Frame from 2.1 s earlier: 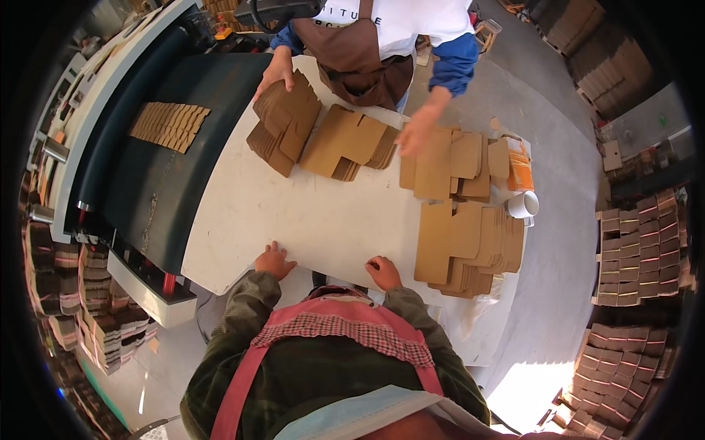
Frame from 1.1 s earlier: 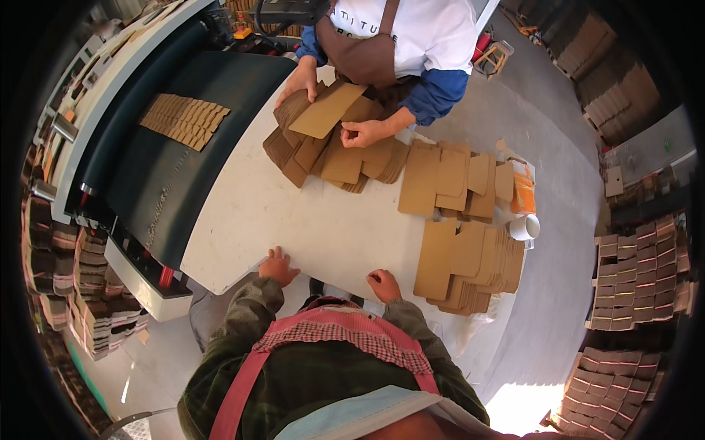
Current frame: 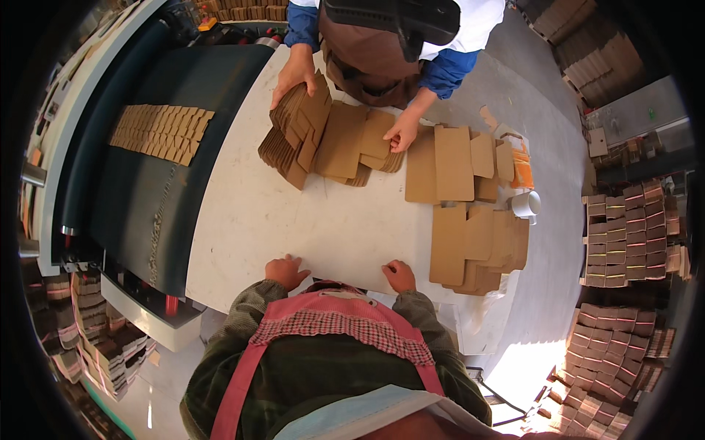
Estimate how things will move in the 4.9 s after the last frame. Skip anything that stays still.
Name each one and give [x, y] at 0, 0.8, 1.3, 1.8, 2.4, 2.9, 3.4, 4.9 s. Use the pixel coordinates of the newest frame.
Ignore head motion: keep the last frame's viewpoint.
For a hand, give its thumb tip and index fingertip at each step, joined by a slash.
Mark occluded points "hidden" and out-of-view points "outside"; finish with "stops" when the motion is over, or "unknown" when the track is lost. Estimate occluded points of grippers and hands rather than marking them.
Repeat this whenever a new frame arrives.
stack of brown cardboard box blanks: [162, 132] [162, 132] [162, 132] [162, 132] [162, 132] [138, 135] [124, 134] [247, 228]
left hand: [308, 273]/[297, 263] [307, 273]/[297, 260] [306, 269]/[298, 258] [297, 268]/[290, 255] [219, 280]/[207, 273] [217, 274]/[208, 264] [140, 262]/[143, 257] [258, 267]/[247, 240]
right hand: [383, 268]/[388, 268] [386, 267]/[392, 269] [390, 267]/[397, 269] [380, 265]/[385, 265] [232, 159]/[243, 157] [197, 122]/[200, 124] [147, 124]/[151, 124] [318, 247]/[320, 234]

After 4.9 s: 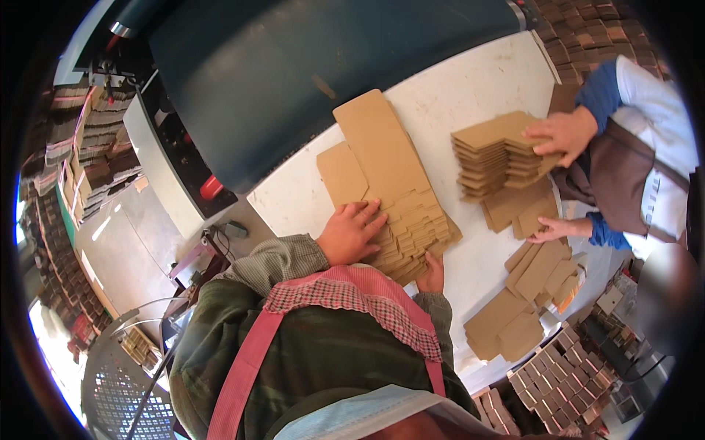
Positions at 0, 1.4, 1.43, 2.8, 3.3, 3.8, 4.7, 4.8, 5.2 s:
stack of brown cardboard box blanks: [388, 192] [367, 174] [360, 175] [382, 192] [364, 180] [338, 162] stops
brown cardboard box blank: hidden hidden hidden hidden [365, 202] [372, 200] [404, 264] stops
left hand: [373, 244]/[385, 212] [350, 168]/[355, 131] [341, 172]/[348, 133] [371, 280]/[359, 208] [383, 255]/[380, 216] [338, 193]/[324, 175] [395, 264]/[379, 219] [398, 267]/[381, 222] [397, 275]/[381, 229]
right hand: [427, 251]/[431, 236] [392, 197]/[380, 180] [383, 197]/[371, 181] [392, 243]/[398, 205] [425, 216]/[436, 207] [401, 221]/[418, 206] [465, 237]/[425, 214] stops

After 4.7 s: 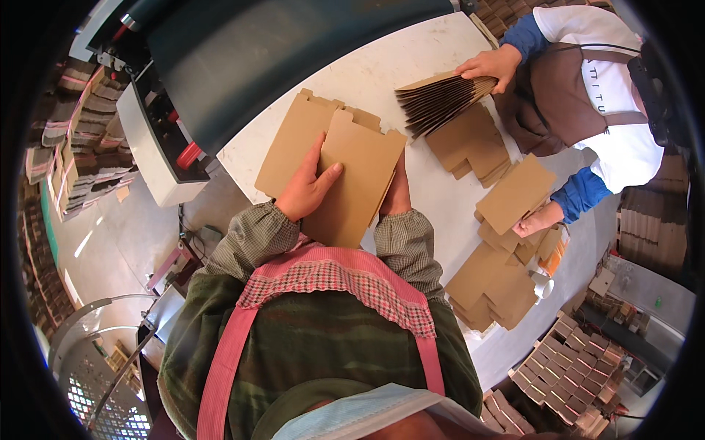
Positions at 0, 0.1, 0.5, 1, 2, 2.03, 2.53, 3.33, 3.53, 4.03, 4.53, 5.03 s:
brown cardboard box blank: [352, 178] [356, 180] [355, 184] [412, 203] [475, 216] [476, 216] [474, 217] [461, 220] [459, 218] [444, 220] [441, 220] [435, 222]
left hand: [340, 168]/[324, 135] [343, 171]/[325, 135] [342, 178]/[325, 139] [408, 193]/[403, 152] [471, 197]/[461, 187] [471, 198]/[462, 187] [466, 198]/[457, 190] [449, 200]/[440, 192] [445, 196]/[437, 189] [431, 197]/[430, 194] [424, 192]/[422, 193] [417, 193]/[414, 193]
right hand: [406, 142]/[368, 136] [408, 143]/[369, 138] [408, 143]/[368, 138] [451, 177]/[425, 164] unknown

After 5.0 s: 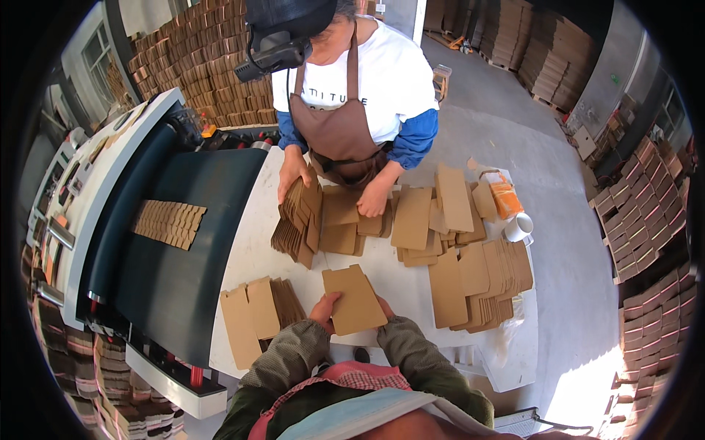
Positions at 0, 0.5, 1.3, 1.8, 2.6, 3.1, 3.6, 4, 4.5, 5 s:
brown cardboard box blank: [354, 299] [352, 299] [355, 296] [350, 291] [349, 291] [348, 293] [357, 274] [328, 198] stops
left hand: [338, 293]/[342, 293] [338, 292]/[342, 292] [341, 292]/[348, 291] [339, 289]/[342, 287] [337, 292]/[339, 289] [336, 292]/[340, 290] [329, 298]/[341, 298] [227, 335]/[214, 335] [243, 334]/[236, 333] [239, 334]/[234, 332]
right hand: [365, 294]/[356, 286] [361, 295]/[353, 286] [371, 288]/[359, 289] [368, 287]/[359, 287] [369, 286]/[355, 287] [377, 284]/[365, 283] [386, 284]/[373, 280] [317, 321]/[315, 321] [277, 325]/[289, 303] [273, 328]/[285, 303]

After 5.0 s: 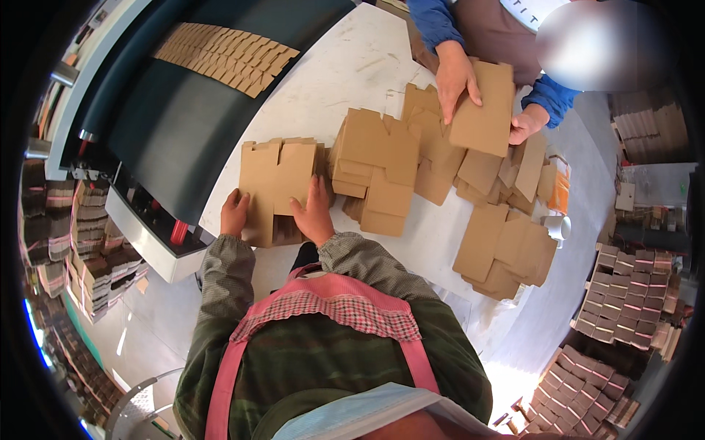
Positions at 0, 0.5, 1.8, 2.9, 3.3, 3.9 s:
brown cardboard box blank: [277, 185] [278, 206] [326, 197] [396, 188] [403, 186] [456, 221]
left hand: [246, 194]/[239, 188] [249, 224]/[244, 215] [302, 175]/[308, 162] [374, 164]/[385, 172] [383, 158]/[392, 167] [230, 204]/[219, 199]
right hand: [293, 201]/[317, 176] [321, 166]/[325, 159] [370, 150]/[343, 147] [440, 183]/[432, 173] [449, 181]/[442, 173] [499, 223]/[499, 212]

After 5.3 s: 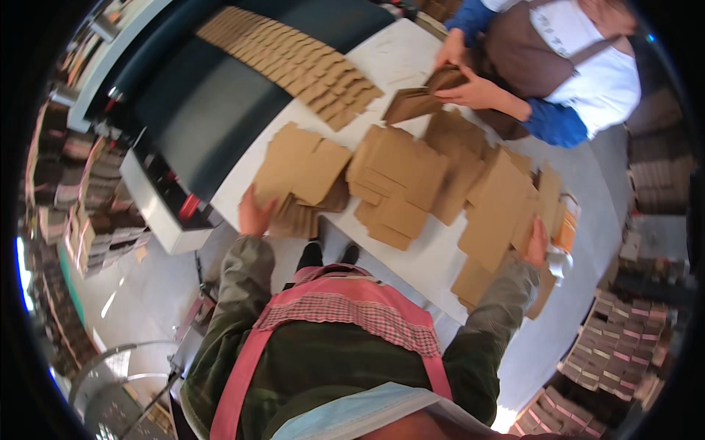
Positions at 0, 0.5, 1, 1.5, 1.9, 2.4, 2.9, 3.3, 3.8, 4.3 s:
brown cardboard box blank: [499, 211] [446, 220] [398, 206] [372, 185] [342, 216] [345, 193] [329, 196] [337, 210] [372, 210] [397, 190]
brown cardboard box blank: [300, 167] [307, 165] [302, 168] [279, 155] [359, 183] [324, 167] [327, 138] [336, 143] [368, 147] [377, 133]
left hand: [274, 199]/[253, 183] [289, 176]/[263, 163] [271, 176]/[256, 172] [231, 161]/[238, 158] [306, 166]/[316, 168] [300, 204]/[303, 198] [310, 179]/[313, 158] [320, 187]/[320, 155] [358, 188]/[360, 159] [390, 167]/[397, 151]
right hand: [538, 219]/[534, 216] [488, 209]/[481, 205] [436, 194]/[423, 188] [425, 192]/[413, 182] [415, 201]/[415, 191] [408, 187]/[413, 183] [394, 187]/[380, 175] [403, 197]/[386, 184] [442, 197]/[424, 183] [465, 180]/[442, 173]

